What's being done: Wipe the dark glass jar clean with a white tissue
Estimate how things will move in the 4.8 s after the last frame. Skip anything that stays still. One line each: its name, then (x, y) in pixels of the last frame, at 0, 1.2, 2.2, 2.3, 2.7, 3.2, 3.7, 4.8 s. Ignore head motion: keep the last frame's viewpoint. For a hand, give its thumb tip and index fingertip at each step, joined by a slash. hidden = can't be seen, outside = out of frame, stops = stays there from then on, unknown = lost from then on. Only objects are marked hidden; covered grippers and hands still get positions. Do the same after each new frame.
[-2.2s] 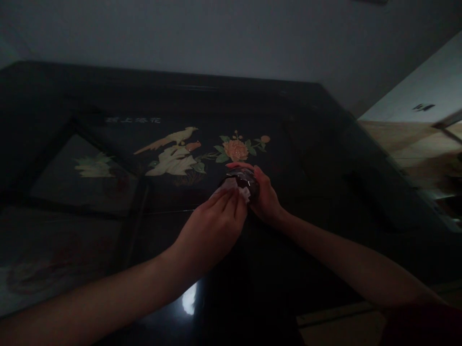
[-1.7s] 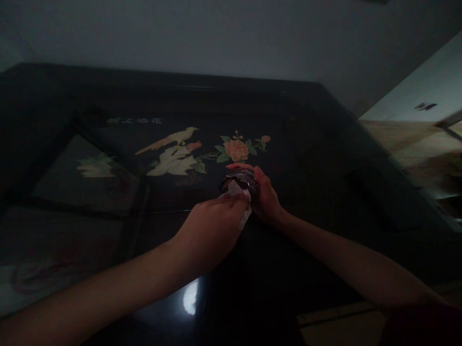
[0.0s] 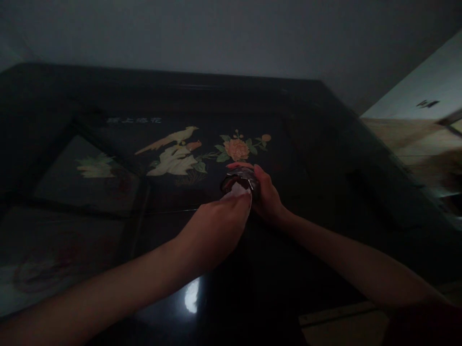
dark glass jar: (240, 186) (238, 183) (243, 175) (243, 181) (242, 185) (239, 186) (243, 185) (244, 189)
white tissue: (239, 194) (237, 188) (227, 179) (237, 189) (237, 191) (233, 189) (250, 197) (251, 204)
left hand: (239, 210)/(249, 205) (235, 208)/(241, 206) (243, 188)/(243, 182) (244, 200)/(248, 191) (235, 214)/(248, 207) (233, 211)/(243, 198) (257, 208)/(261, 203) (246, 214)/(262, 206)
right hand: (255, 163)/(231, 168) (248, 156)/(221, 176) (253, 163)/(237, 160) (257, 164)/(235, 166) (253, 162)/(227, 168) (246, 167)/(223, 168) (255, 163)/(228, 164) (253, 162)/(227, 167)

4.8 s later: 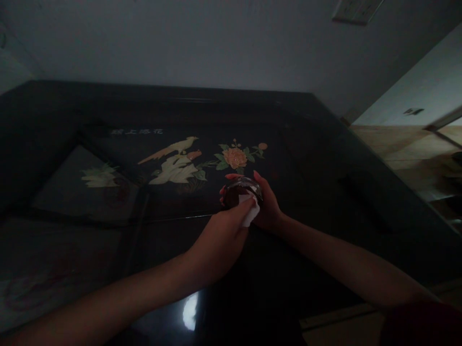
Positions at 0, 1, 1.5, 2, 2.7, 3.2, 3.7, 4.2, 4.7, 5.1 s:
white tissue: (249, 210) (244, 205) (247, 209) (240, 202) (247, 204) (238, 198) (249, 205) (237, 202) (239, 203) (247, 206)
left hand: (245, 219)/(259, 211) (241, 222)/(251, 211) (241, 223)/(253, 219) (234, 223)/(241, 202) (241, 218)/(254, 213) (234, 219)/(241, 202) (244, 215)/(257, 210) (234, 222)/(243, 214) (239, 223)/(247, 211) (245, 212)/(254, 215)

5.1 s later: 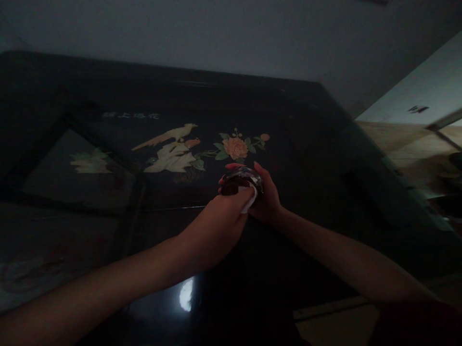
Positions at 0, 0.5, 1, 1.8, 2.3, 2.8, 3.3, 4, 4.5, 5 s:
white tissue: (248, 197) (239, 194) (239, 192) (240, 193) (240, 193) (239, 193) (243, 196) (237, 193) (248, 197) (235, 190)
left hand: (245, 204)/(255, 208) (232, 214)/(240, 196) (235, 214)/(244, 197) (237, 213)/(248, 199) (235, 217)/(251, 205) (239, 216)/(252, 205) (254, 218)/(258, 206) (238, 214)/(245, 202) (250, 206)/(257, 206) (234, 210)/(242, 194)

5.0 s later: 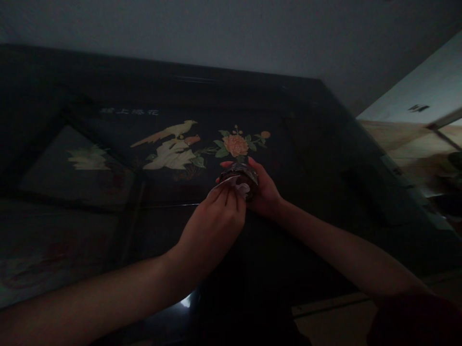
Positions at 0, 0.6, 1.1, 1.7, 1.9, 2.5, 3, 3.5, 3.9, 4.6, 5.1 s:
white tissue: (235, 186) (248, 186) (237, 186) (243, 187) (243, 190) (235, 184) (242, 187) (246, 187) (236, 186) (247, 188) (235, 185)
left hand: (234, 207)/(243, 191) (244, 196)/(254, 198) (235, 204)/(247, 198) (237, 202)/(246, 206) (245, 192)/(254, 197) (235, 206)/(245, 194) (237, 205)/(247, 204) (242, 204)/(253, 199) (235, 205)/(242, 190) (246, 198)/(251, 202) (234, 207)/(241, 190)
right hand: (246, 157)/(224, 163) (251, 154)/(227, 159) (248, 156)/(227, 162) (249, 157)/(228, 161) (251, 156)/(229, 158) (251, 157)/(231, 160) (252, 157)/(233, 163) (252, 157)/(229, 161) (249, 157)/(228, 162) stops

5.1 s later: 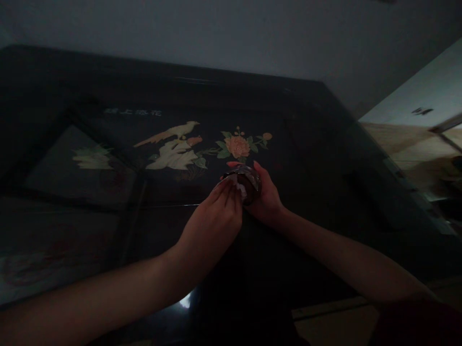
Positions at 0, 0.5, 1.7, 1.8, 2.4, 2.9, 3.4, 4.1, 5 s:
dark glass jar: (242, 185) (243, 182) (244, 183) (245, 182) (241, 185) (240, 185) (255, 173) (279, 139) (259, 156)
white tissue: (237, 186) (249, 189) (247, 191) (243, 195) (237, 188) (240, 190) (245, 173) (239, 157) (246, 206)
left hand: (235, 208)/(242, 191) (247, 201)/(260, 195) (248, 201)/(258, 203) (250, 198)/(260, 194) (236, 210)/(245, 197) (237, 210)/(248, 207) (243, 179)/(251, 175) (223, 170)/(237, 164) (234, 162)/(229, 170)
right hand: (252, 161)/(232, 166) (255, 159)/(233, 162) (255, 160)/(233, 164) (255, 159)/(234, 164) (253, 160)/(232, 165) (253, 160)/(232, 167) (265, 152)/(248, 154) (310, 115)/(279, 122) (280, 131)/(249, 143)

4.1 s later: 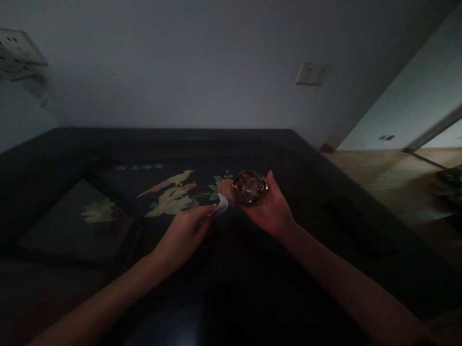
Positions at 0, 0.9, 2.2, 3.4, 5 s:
dark glass jar: (249, 188) (235, 203) (228, 240) (206, 257) (207, 273)
white tissue: (220, 205) (226, 248) (226, 248) (238, 248) (236, 238)
left hand: (208, 216)/(221, 209) (214, 211)/(213, 216) (228, 244)/(239, 218) (207, 268)/(212, 236) (218, 302)/(206, 244)
right hand: (267, 171)/(247, 177) (247, 184)/(227, 193) (228, 272)/(206, 216) (241, 232)/(238, 231) (251, 235)/(246, 234)

